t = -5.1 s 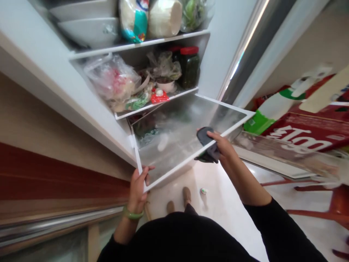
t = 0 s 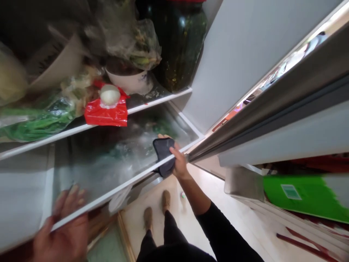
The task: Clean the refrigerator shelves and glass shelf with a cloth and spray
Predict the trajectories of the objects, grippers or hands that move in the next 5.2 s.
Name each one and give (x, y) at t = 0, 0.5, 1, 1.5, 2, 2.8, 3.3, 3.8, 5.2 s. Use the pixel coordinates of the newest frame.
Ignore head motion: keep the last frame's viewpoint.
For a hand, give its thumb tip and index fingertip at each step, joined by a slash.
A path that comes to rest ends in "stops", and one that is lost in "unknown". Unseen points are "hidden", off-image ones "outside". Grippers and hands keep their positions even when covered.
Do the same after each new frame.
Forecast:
white-framed glass shelf: (120, 156) (134, 144) (125, 160) stops
green and grey cloth: (165, 155) (176, 171) (184, 200) (157, 189) (185, 200) (161, 193) (171, 135) (88, 162) hidden
left hand: (55, 210)/(66, 193) (84, 199)/(85, 193) (93, 203)/(100, 213) (170, 218)/(164, 200) (175, 205)/(172, 195) outside/(186, 236) (92, 187)/(92, 172) (101, 182)/(78, 166) (112, 188)/(70, 172)
right hand: (170, 145)/(165, 136) (168, 146)/(170, 157) (175, 176)/(171, 183) (164, 192)/(165, 195) (192, 195)/(181, 183) (175, 186)/(170, 175) (159, 131)/(172, 123) (73, 156)/(72, 151) unknown

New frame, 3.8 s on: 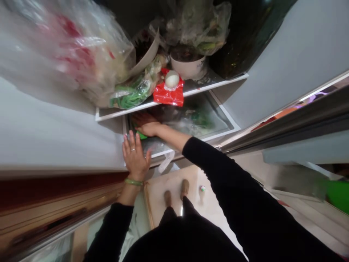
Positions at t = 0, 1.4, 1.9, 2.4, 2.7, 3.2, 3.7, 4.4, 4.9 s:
green and grey cloth: (142, 132) hidden hidden (143, 144) (170, 141) (141, 143) (220, 129) (181, 144) (165, 141)
left hand: (151, 147)/(137, 133) (158, 153)/(135, 135) (156, 152)/(132, 135) (153, 156)/(126, 136) (143, 158)/(121, 135) (136, 158)/(123, 134) (139, 157)/(127, 137) (147, 158)/(138, 141) (169, 141)/(166, 124)

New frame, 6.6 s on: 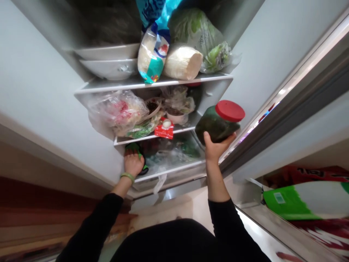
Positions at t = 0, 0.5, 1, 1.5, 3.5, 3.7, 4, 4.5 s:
green and grey cloth: (137, 157) (137, 157) (138, 156) (137, 157) (143, 168) (141, 167) (138, 165) (147, 177)
dark pickle jar with red lid: (219, 123) (207, 146) (208, 141) (207, 139) (208, 142) stops
clear food bag with red print: (119, 111) (119, 111) (119, 111) (119, 111) hidden (174, 155) (172, 146) (143, 148)
right hand: (205, 132)/(229, 128) (197, 153)/(215, 149) (198, 148)/(216, 144) (197, 147)/(216, 142) unknown

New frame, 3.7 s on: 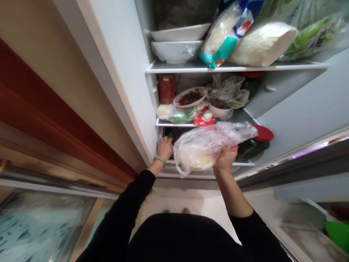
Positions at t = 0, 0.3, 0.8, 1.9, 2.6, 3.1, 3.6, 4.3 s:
green and grey cloth: (172, 149) (171, 147) (184, 157) (221, 146) (217, 151) (215, 151) (215, 152) (222, 173)
clear food bag with red print: (210, 146) (205, 138) (177, 132) (177, 132) (177, 132) (177, 132) hidden hidden
red packet with egg: (204, 119) (204, 119) (204, 119) (203, 124) (195, 134) (192, 135) (192, 135) hidden
floral plate of leftovers: (190, 98) (190, 98) (190, 98) (190, 98) (190, 98) (189, 97) (188, 95) (204, 143)
right hand: (223, 140)/(225, 133) (217, 139)/(224, 136) (197, 153)/(190, 149) (224, 136)/(215, 136) (214, 146)/(212, 145) (212, 148)/(210, 148) (212, 148)/(210, 148) (222, 161)/(216, 153)

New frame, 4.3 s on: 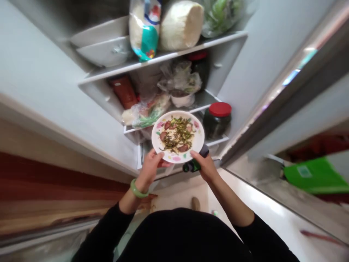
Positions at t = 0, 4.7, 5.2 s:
small clear bag of vegetables: (180, 79) (168, 77) (169, 80)
left hand: (167, 152)/(165, 149) (164, 84)/(162, 77) (166, 85)/(163, 82)

